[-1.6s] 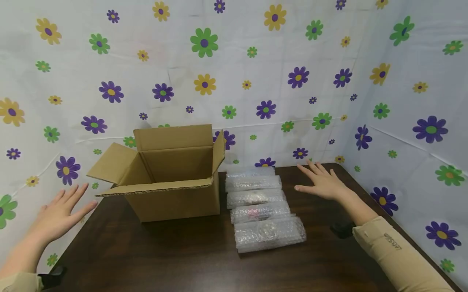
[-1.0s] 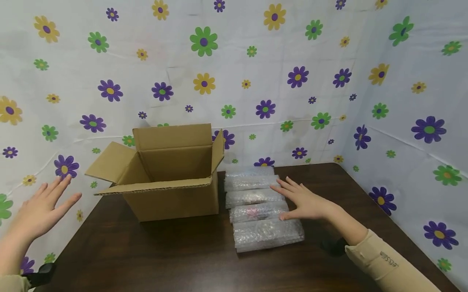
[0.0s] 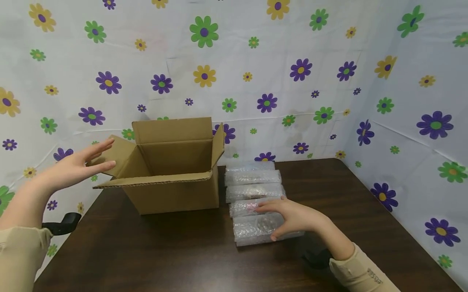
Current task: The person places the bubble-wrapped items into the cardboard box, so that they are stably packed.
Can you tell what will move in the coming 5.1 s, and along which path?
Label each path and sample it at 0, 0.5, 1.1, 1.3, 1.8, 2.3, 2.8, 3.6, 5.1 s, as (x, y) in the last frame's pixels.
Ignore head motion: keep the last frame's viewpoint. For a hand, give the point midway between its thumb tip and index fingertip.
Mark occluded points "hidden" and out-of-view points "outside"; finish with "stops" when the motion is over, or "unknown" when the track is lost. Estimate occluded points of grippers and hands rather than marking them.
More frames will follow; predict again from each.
large bubble-wrapped item: (268, 228) (268, 228) (268, 228) (268, 228) (268, 228) (268, 228) (269, 227) (271, 220) (261, 192)
left hand: (109, 151) (118, 169) (120, 172) stops
right hand: (263, 225) (262, 226) (265, 230) (265, 231) (261, 230) (259, 231) (258, 231) (260, 224) (248, 191)

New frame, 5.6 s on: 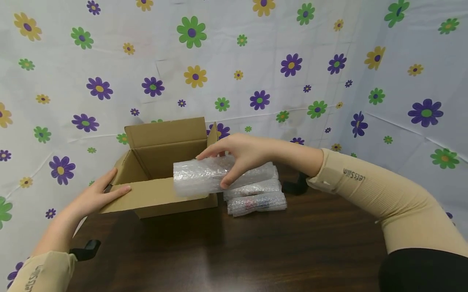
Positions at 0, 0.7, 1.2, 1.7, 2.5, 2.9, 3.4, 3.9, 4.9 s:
large bubble-wrapped item: (222, 174) (172, 169) (154, 162) (154, 161) (159, 164) (163, 164) (167, 164) (169, 167) (181, 175)
right hand: (206, 174) (158, 168) (139, 161) (138, 161) (145, 164) (149, 165) (154, 164) (156, 167) (153, 168)

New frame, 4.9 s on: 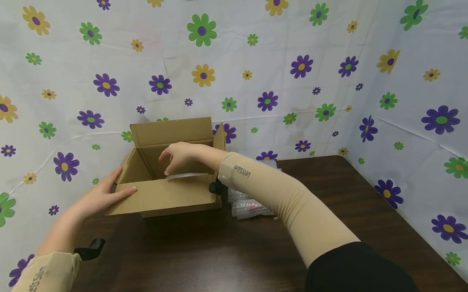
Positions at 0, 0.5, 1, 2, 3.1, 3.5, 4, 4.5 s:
pink bubble-wrapped item: (255, 208) (255, 208) (255, 208) (255, 208) (255, 208) (269, 212) (266, 208) (265, 210)
right hand: (159, 167) (165, 154) (192, 147) (260, 197) (261, 204) (262, 205) (261, 208) (261, 211)

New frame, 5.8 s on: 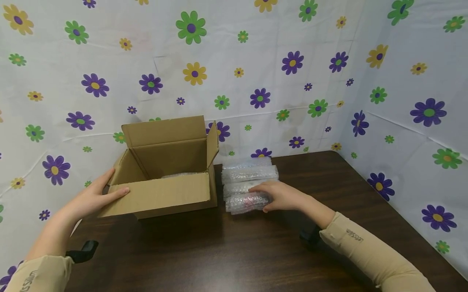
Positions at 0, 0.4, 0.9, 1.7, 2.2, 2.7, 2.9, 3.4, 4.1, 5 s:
pink bubble-wrapped item: (254, 201) (254, 199) (254, 197) (252, 198) (249, 189) (249, 179) (246, 174) (228, 162) (186, 150) (167, 134)
right hand: (256, 202) (256, 200) (256, 199) (253, 200) (251, 191) (252, 180) (250, 175) (231, 163) (189, 150) (164, 133)

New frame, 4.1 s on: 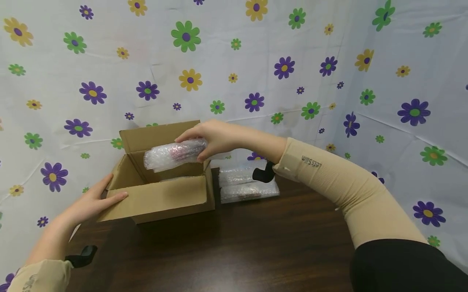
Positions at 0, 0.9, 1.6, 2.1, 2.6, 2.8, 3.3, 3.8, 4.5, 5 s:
pink bubble-wrapped item: (181, 152) (163, 138) (158, 145) (162, 149) (165, 150) (166, 151) (168, 153) (177, 178) stops
right hand: (185, 153) (161, 137) (156, 143) (160, 147) (163, 148) (165, 150) (166, 151) (166, 149) (163, 148) (160, 144)

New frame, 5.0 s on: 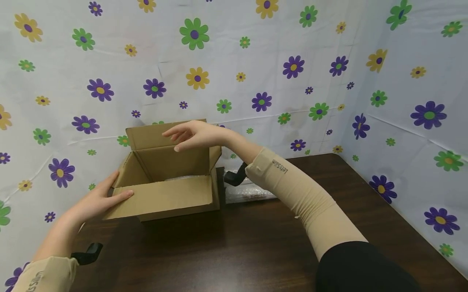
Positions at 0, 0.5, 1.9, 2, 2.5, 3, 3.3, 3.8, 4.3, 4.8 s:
cream bubble-wrapped item: (249, 193) (249, 193) (249, 193) (249, 193) (260, 193) (261, 192) (259, 192) (253, 194) (255, 191) (256, 187)
right hand: (167, 143) (220, 139) (253, 190) (253, 190) (252, 192) (253, 193) (253, 194) (252, 194) (253, 191) (257, 187)

